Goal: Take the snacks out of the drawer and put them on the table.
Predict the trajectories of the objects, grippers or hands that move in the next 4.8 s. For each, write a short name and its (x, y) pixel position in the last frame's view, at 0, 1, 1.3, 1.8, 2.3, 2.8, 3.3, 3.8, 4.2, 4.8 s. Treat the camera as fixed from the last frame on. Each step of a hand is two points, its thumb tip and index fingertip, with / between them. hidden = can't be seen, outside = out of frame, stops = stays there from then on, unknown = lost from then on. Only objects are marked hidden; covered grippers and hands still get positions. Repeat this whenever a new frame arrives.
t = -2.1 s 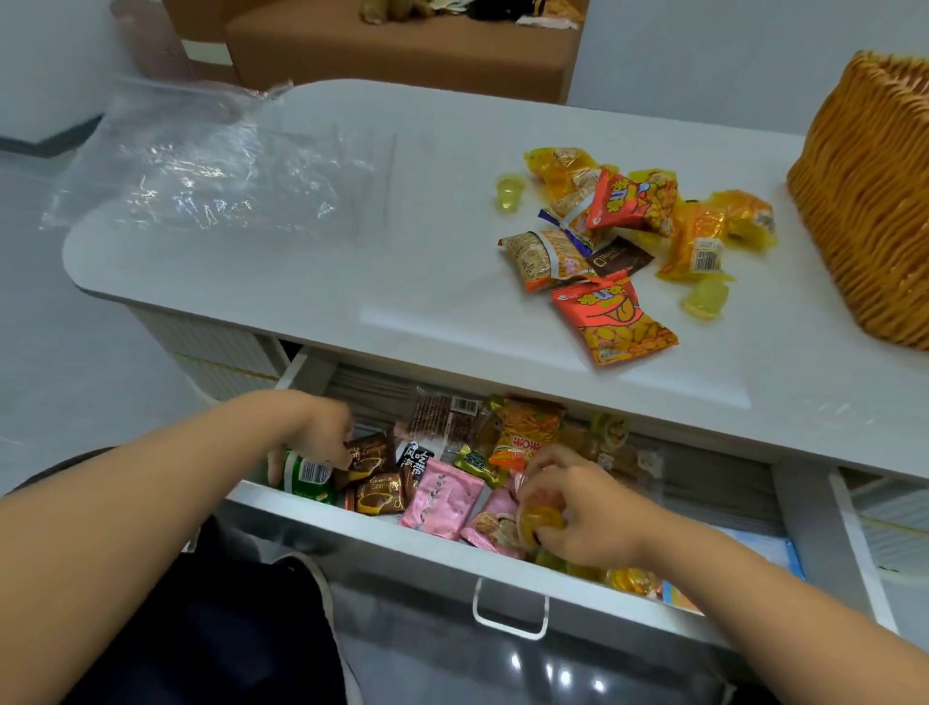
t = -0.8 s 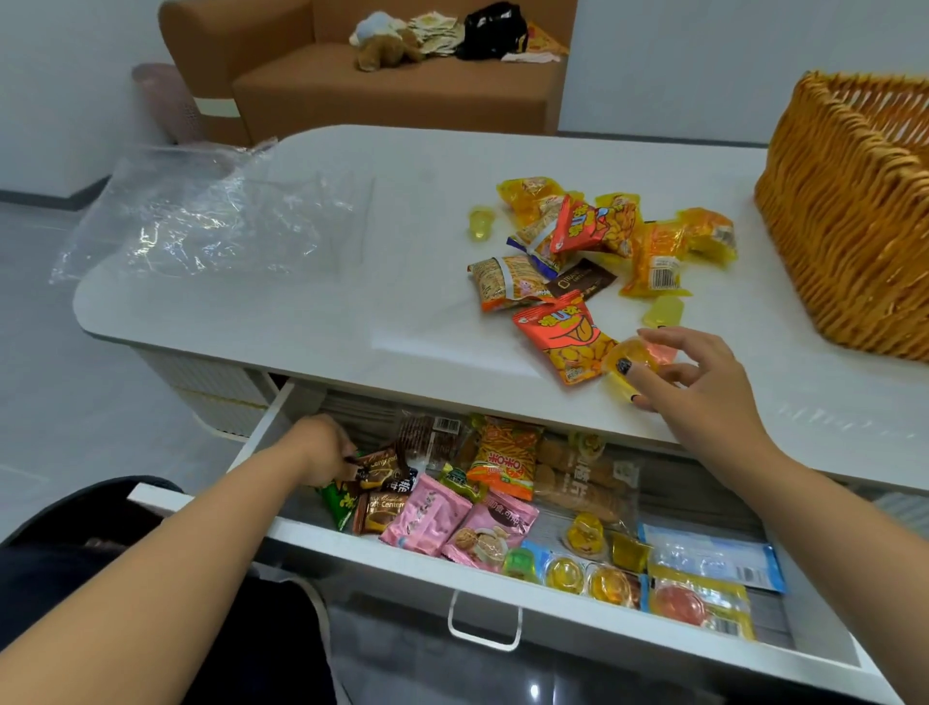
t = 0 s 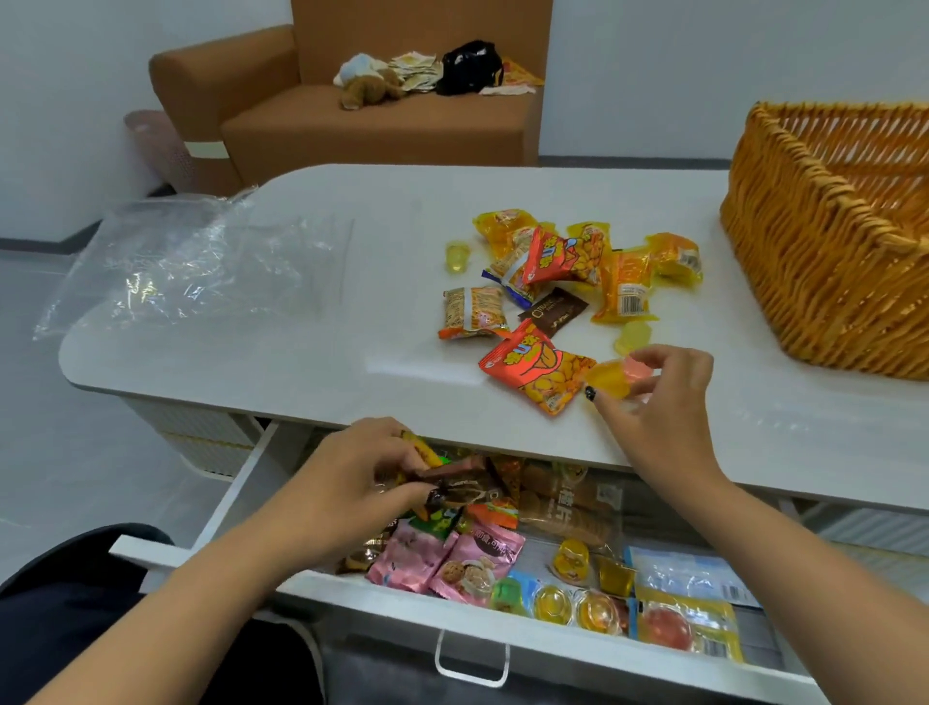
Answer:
yellow jelly cup: (607, 381) (597, 313) (597, 313) (597, 313) (597, 313) (597, 313) (597, 313) (597, 313) (597, 313) hidden
small pink jelly cup: (637, 369) (616, 346) (626, 343) (643, 339) stops
green and brown snack packets: (447, 477) (504, 273) (510, 280) stops
pair of yellow jelly cups: (591, 567) (591, 567) (591, 567) (591, 567) (591, 567) (591, 567) (565, 580) (559, 571) (535, 487) (548, 268)
orange jelly cup: (597, 612) (597, 612) (597, 612) (597, 612) (597, 612) (601, 600) (606, 589) (610, 578) (620, 443) (606, 313)
large pink jelly cup: (665, 628) (665, 628) (665, 628) (665, 628) hidden hidden hidden hidden (641, 505) (586, 360)
left hand: (432, 494)/(427, 497) (484, 276)/(463, 248) (472, 298)/(447, 270) (514, 493)/(540, 468) (526, 577)/(538, 495) (590, 614)/(601, 530) (566, 569)/(574, 554) (551, 558)/(559, 566) (527, 485)/(519, 497) (541, 268)/(530, 276)
right hand: (590, 393)/(630, 355) (577, 350)/(596, 316) (630, 363)/(632, 335) (650, 515)/(634, 490) (664, 625)/(637, 584) (662, 626)/(647, 586) (629, 612)/(581, 537) (622, 597)/(595, 565) (618, 477)/(602, 443) (588, 318)/(617, 298)

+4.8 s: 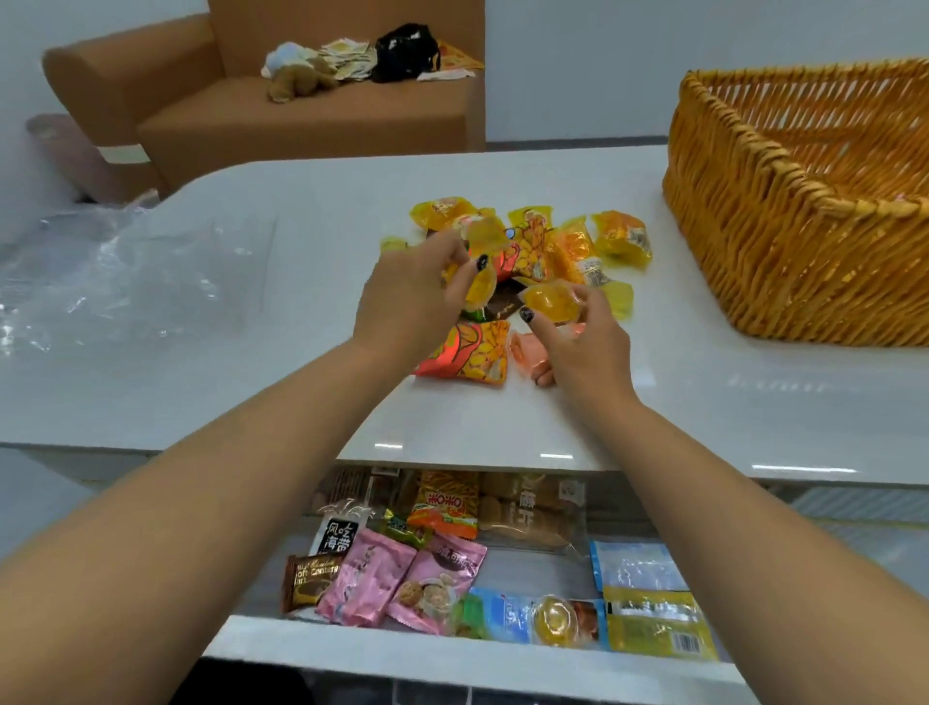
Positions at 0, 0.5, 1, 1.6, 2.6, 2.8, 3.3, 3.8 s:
pair of yellow jelly cups: (480, 259) (486, 248) (492, 237) stops
large pink jelly cup: (533, 353) (495, 311) stops
pink snack packets: (401, 581) (401, 581) (401, 581) (401, 581) (407, 581) (407, 576) (427, 568) (461, 579)
blue coconut snack packet: (530, 618) (530, 618) (530, 618) (530, 618) (530, 618) (508, 609) (538, 572) (552, 510)
left hand: (471, 259)/(461, 269) (511, 190)/(502, 182) (439, 316)/(461, 297) (410, 506)/(438, 495) (389, 572)/(377, 502) (388, 568)/(374, 531) (426, 546)/(439, 509) (454, 563)/(468, 565)
right hand: (529, 309)/(558, 285) (526, 297)/(537, 281) (511, 346)/(516, 316) (508, 567)/(492, 541) (499, 623)/(474, 548) (507, 616)/(490, 572) (543, 575)/(542, 565) (553, 515)/(544, 494)

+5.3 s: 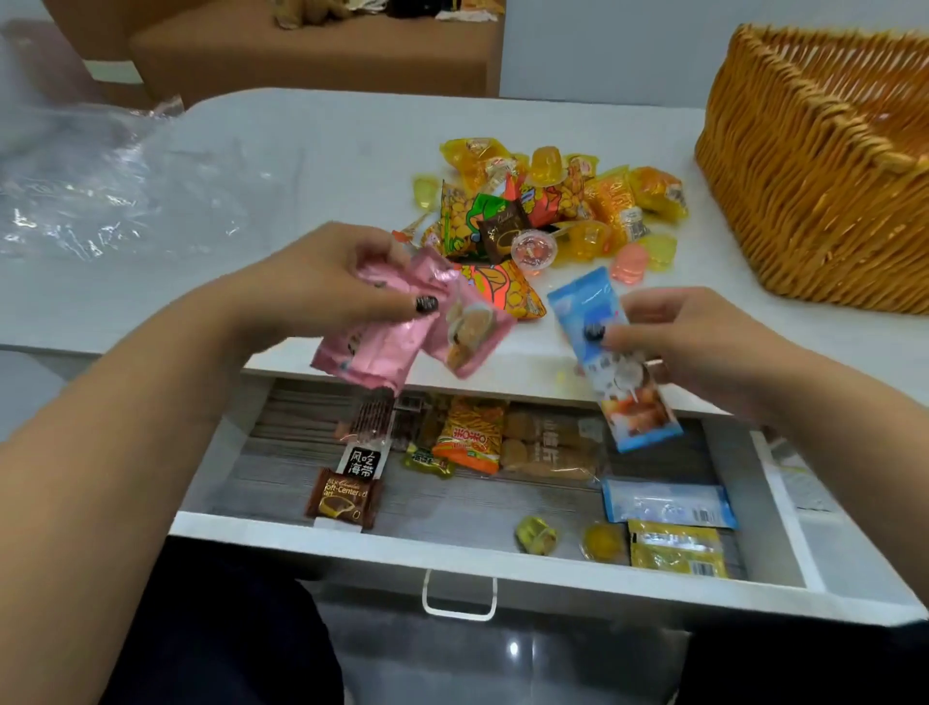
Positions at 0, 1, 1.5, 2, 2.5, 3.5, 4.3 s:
pink snack packets: (414, 320) (472, 165) (462, 179) stops
blue coconut snack packet: (614, 359) (576, 280) stops
brown chocolate packet: (344, 497) (344, 497) (344, 497) (344, 497) (341, 513) (408, 458) (467, 313)
white and black seaweed packet: (361, 464) (361, 464) (361, 464) (361, 464) (359, 468) (442, 447) (514, 286)
green jelly cup: (536, 535) (536, 535) (536, 535) (536, 535) (530, 545) (578, 512) (655, 261)
round yellow jelly cup: (602, 542) (602, 542) (602, 542) hidden hidden hidden (620, 272)
left hand: (420, 306)/(422, 290) (463, 155)/(446, 161) (420, 281)/(410, 249) (361, 444)/(388, 438) (367, 492)/(343, 488) (422, 471)/(414, 455) (472, 314)/(476, 291)
right hand: (592, 337)/(584, 335) (594, 247)/(626, 242) (636, 277)/(631, 260) (545, 501)/(547, 468) (518, 540)/(537, 495) (596, 525)/(578, 499) (630, 264)/(676, 235)

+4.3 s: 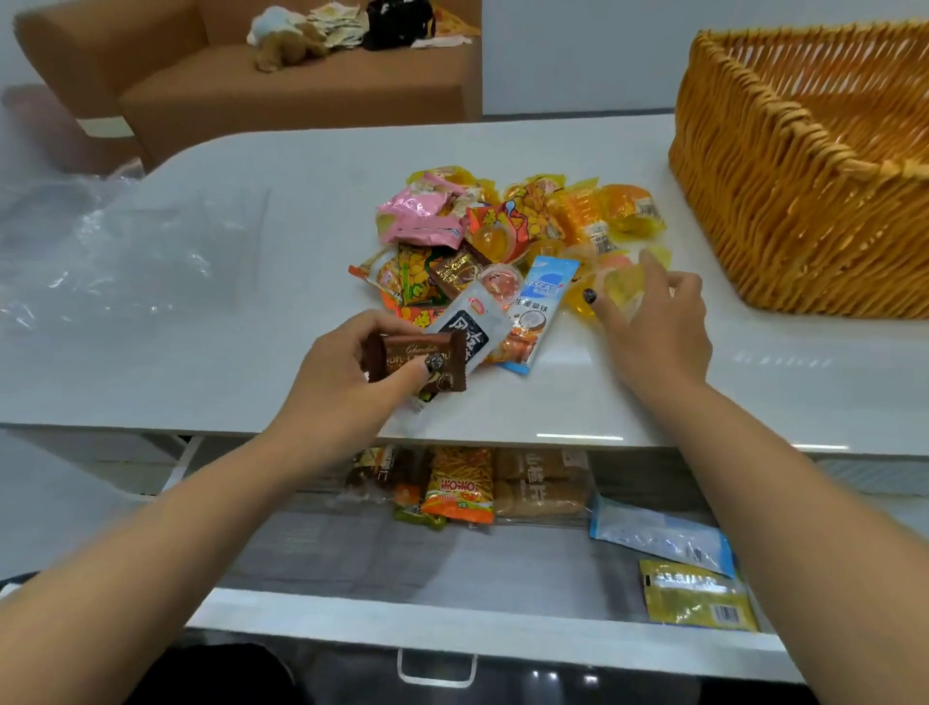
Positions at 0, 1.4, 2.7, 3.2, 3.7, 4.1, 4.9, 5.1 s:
blue coconut snack packet: (534, 313) (566, 313) (409, 292) (333, 227) (336, 255) stops
blue coconut snack packet: (662, 535) (630, 526) (467, 291) (357, 230) (362, 240) stops
brown chocolate packet: (418, 360) (655, 223) stops
white and black seaweed packet: (467, 327) (588, 214) stops
green jelly cup: (624, 283) (659, 282) stops
round yellow jelly cup: (588, 298) (615, 290) stops
yellow packet with blue edge: (697, 596) (697, 596) (697, 596) (697, 596) (697, 596) (697, 593) (569, 487) (561, 488)
clear packet of hawthorn slices: (541, 484) (541, 484) (541, 484) (541, 484) (541, 484) (541, 484) (525, 482) (517, 478)
bunch of clear dark snack packets: (388, 474) (388, 474) (388, 474) (388, 474) (388, 474) (388, 474) (408, 473) (405, 482)
left hand: (425, 361)/(426, 338) (573, 335)/(542, 277) (427, 349)/(398, 297) (344, 251)/(321, 235) (426, 368)/(437, 319) (488, 530)/(521, 495) (454, 468)/(385, 428) (441, 462)/(386, 442)
right hand: (597, 290)/(644, 255) (634, 544)/(602, 498) (505, 324)/(514, 314) (511, 370)/(520, 373) (570, 418)/(549, 408) (686, 593)/(655, 551) (551, 463)/(565, 461) (537, 476)/(556, 472)

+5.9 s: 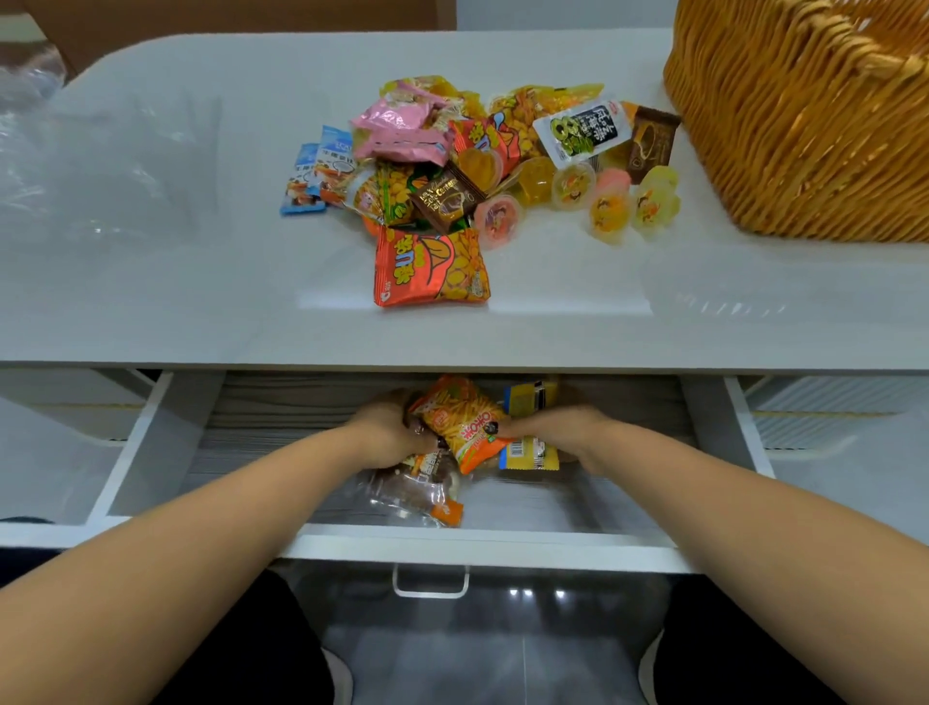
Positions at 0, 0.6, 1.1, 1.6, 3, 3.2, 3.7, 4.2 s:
yellow packet with blue edge: (530, 429) (626, 439) (690, 270) (661, 221) (681, 193) (684, 198) (617, 185) (626, 179)
orange snack bag: (463, 422) (578, 499) (593, 231) (578, 172) (465, 116) stops
clear packet of hawthorn slices: hidden hidden (594, 307) (570, 248) (582, 193) (566, 192) (558, 230) (567, 248)
bunch of clear dark snack packets: (415, 480) (458, 456) (465, 168) (490, 96) (482, 91) stops
left hand: (436, 444)/(423, 427) (460, 427)/(434, 431) (444, 140)/(427, 152) (457, 54)/(446, 57) (569, 137)/(565, 125) (545, 145)/(525, 164) (551, 240)/(508, 211) (459, 427)/(477, 330)
right hand: (492, 424)/(517, 422) (620, 487)/(623, 433) (639, 269)/(633, 246) (612, 195)/(611, 196) (639, 177)/(630, 153) (654, 166)/(643, 152) (627, 145)/(644, 133) (616, 454)/(609, 336)

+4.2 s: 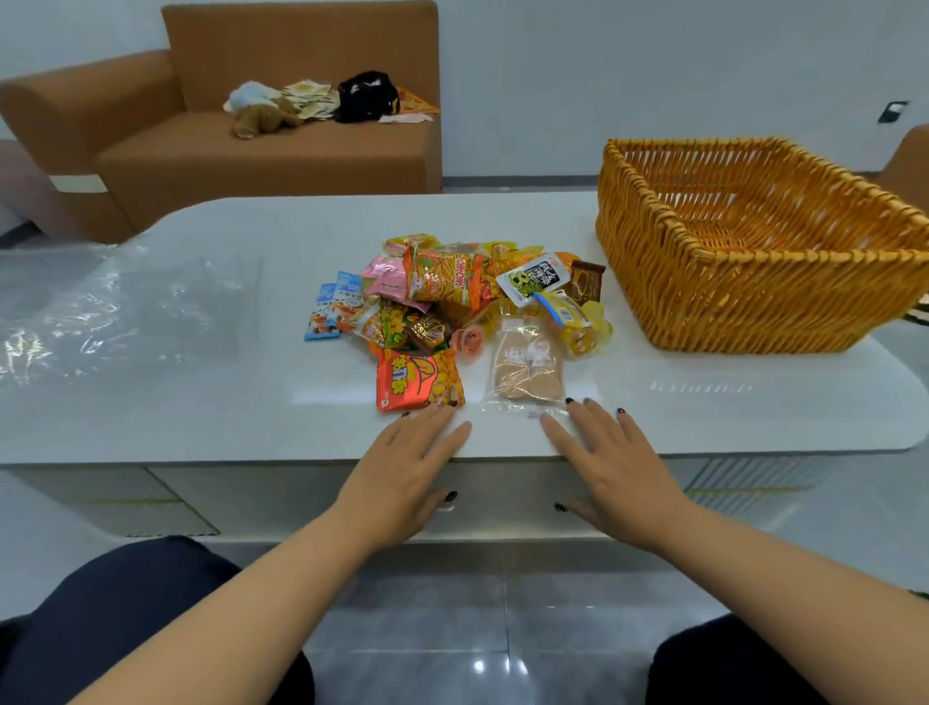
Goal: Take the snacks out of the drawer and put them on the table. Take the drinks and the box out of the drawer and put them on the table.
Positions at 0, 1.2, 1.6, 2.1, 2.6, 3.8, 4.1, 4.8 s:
left hand: (444, 510)/(457, 429) (436, 321)/(429, 283) (429, 227)/(411, 193) outside outside outside outside outside
right hand: (574, 530)/(560, 431) (492, 304)/(503, 273) (487, 216)/(497, 195) outside outside outside outside outside

